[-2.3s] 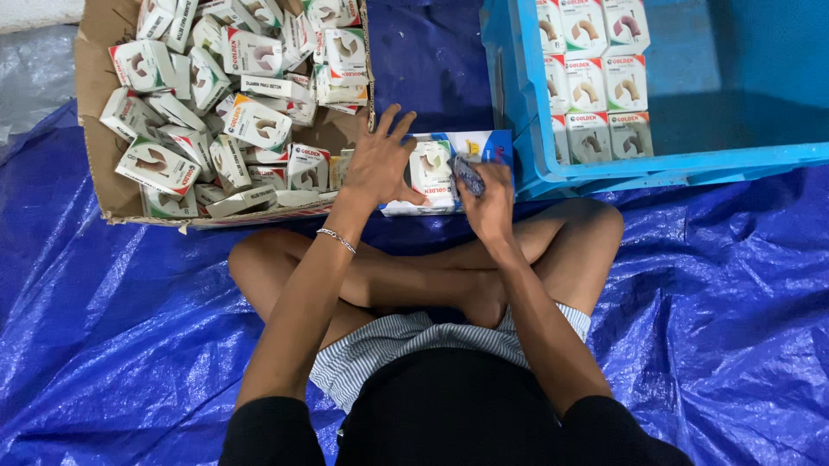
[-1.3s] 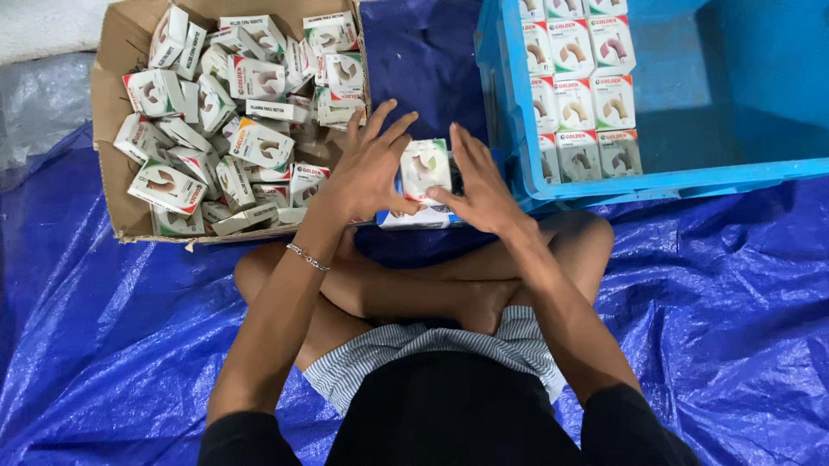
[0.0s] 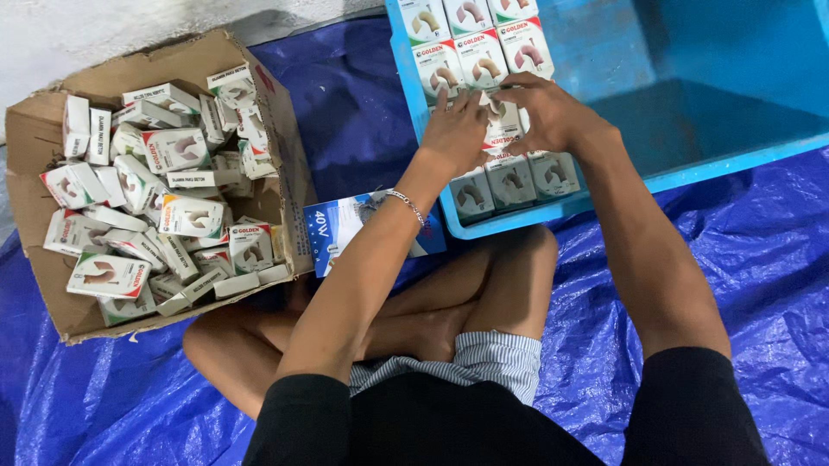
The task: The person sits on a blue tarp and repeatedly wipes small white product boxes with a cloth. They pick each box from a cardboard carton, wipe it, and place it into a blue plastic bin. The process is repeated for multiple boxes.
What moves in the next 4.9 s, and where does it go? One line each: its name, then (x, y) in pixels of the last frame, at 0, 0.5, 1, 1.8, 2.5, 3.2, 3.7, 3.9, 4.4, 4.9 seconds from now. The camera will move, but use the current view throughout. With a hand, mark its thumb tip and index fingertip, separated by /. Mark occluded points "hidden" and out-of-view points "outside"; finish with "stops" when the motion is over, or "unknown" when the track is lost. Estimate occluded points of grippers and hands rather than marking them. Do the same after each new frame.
white product box with orange corner: (192, 215) (192, 215) (192, 215) (192, 215) (192, 215) (192, 215) (199, 214) (201, 220) (207, 222) (247, 211)
left hand: (491, 156)/(485, 112) (492, 169)/(484, 117) (492, 171)/(487, 115) (491, 174)/(488, 119) (455, 167)/(444, 145) (255, 228)/(234, 214) (223, 245)/(168, 213) (225, 247)/(174, 204) (221, 246)/(171, 207) (277, 244)/(235, 172)
right hand: (510, 150)/(496, 95) (512, 155)/(495, 106) (506, 159)/(491, 114) (496, 159)/(489, 112) (449, 150)/(461, 140) (256, 226)/(257, 218) (229, 221)/(224, 192) (219, 233)/(221, 195) (224, 230)/(231, 206) (272, 248)/(269, 182)

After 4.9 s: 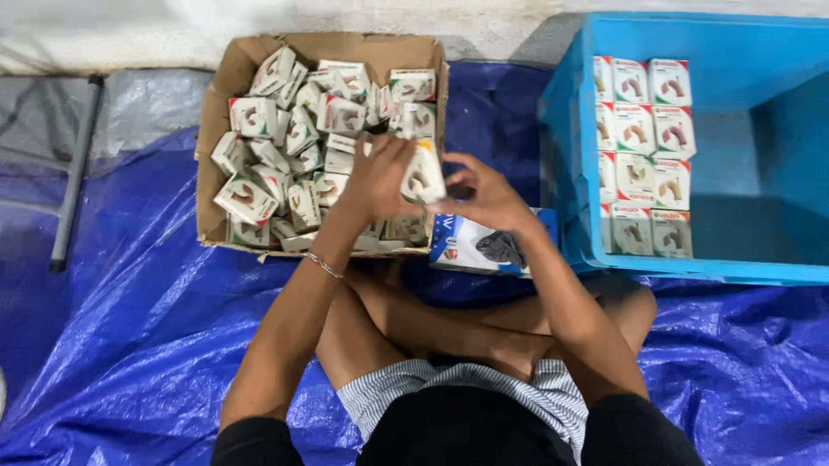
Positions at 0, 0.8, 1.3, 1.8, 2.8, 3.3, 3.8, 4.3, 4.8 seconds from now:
white product box with orange corner: (422, 173) (478, 232) (474, 226) (474, 223) (479, 229) (479, 228) (488, 230) stops
dark blue-gray wiping cloth: (500, 247) (497, 208) (486, 240) (474, 247) (509, 231) (508, 257) (521, 216) (515, 257) (510, 221)
left hand: (422, 212)/(414, 141) (463, 255)/(467, 191) (459, 253)/(456, 202) (457, 257)/(455, 206) (460, 255)/(462, 203) (462, 258)/(460, 204) (485, 258)/(465, 207) (487, 250)/(469, 213) (481, 263)/(469, 206)
right hand: (433, 211)/(443, 158) (497, 221)/(498, 185) (484, 250)/(476, 224) (470, 256)/(468, 235) (503, 229)/(505, 217) (498, 247)/(501, 238) (511, 213)/(519, 200) (506, 246)/(511, 239) (500, 212)/(499, 204)

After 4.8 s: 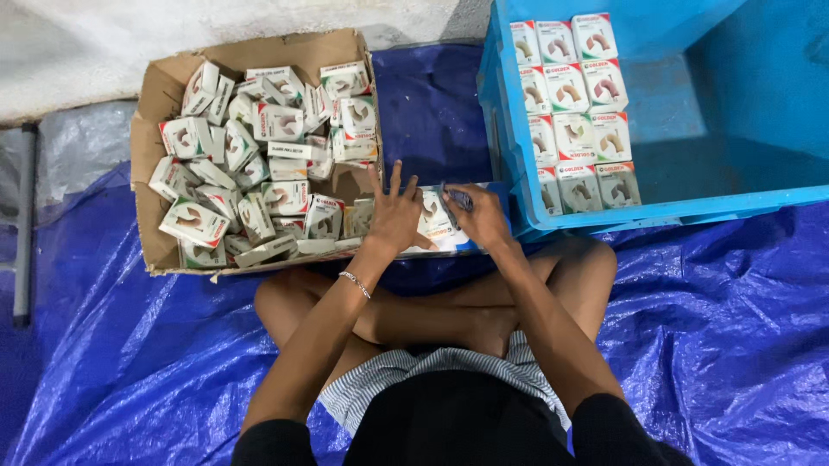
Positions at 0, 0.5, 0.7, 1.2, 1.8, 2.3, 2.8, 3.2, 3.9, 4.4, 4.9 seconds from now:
dark blue-gray wiping cloth: (457, 199) (466, 226) (468, 197) (469, 224) (460, 197) (460, 236) (476, 205) (477, 187) (447, 233) (432, 226) (447, 205)
left hand: (437, 246)/(416, 192) (442, 240)/(411, 199) (441, 240)/(402, 205) (434, 235)/(407, 198) (438, 250)/(414, 192) (428, 252)/(416, 200) (444, 188)/(413, 232) (429, 247)/(426, 184) (427, 246)/(419, 194) stops
right hand: (445, 193)/(443, 185) (449, 224)/(455, 210) (455, 195)/(458, 182) (450, 225)/(454, 212) (446, 195)/(445, 183) (443, 252)/(445, 214) (448, 212)/(452, 202) (458, 193)/(471, 168) (442, 243)/(435, 222) (423, 234)/(418, 218) (439, 211)/(437, 196)

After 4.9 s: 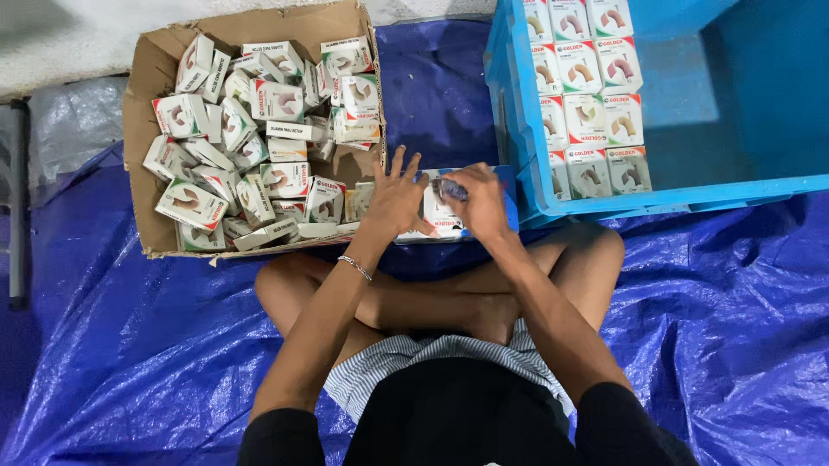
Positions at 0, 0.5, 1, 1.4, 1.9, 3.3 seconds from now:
white product box with orange corner: (443, 207) (442, 204) (427, 188) (510, 149) (635, 118) (595, 121)
dark blue-gray wiping cloth: (452, 190) (479, 195) (466, 195) (466, 195) (466, 195) hidden
left hand: (432, 232)/(426, 178) (429, 236)/(429, 177) (417, 225)/(412, 160) (493, 194)/(490, 114) (610, 158)/(619, 82) (578, 141)/(559, 125)
right hand: (444, 196)/(443, 181) (470, 190)/(472, 181) (447, 215)/(451, 156) (519, 192)/(519, 110) (647, 156)/(649, 84) (587, 144)/(585, 118)

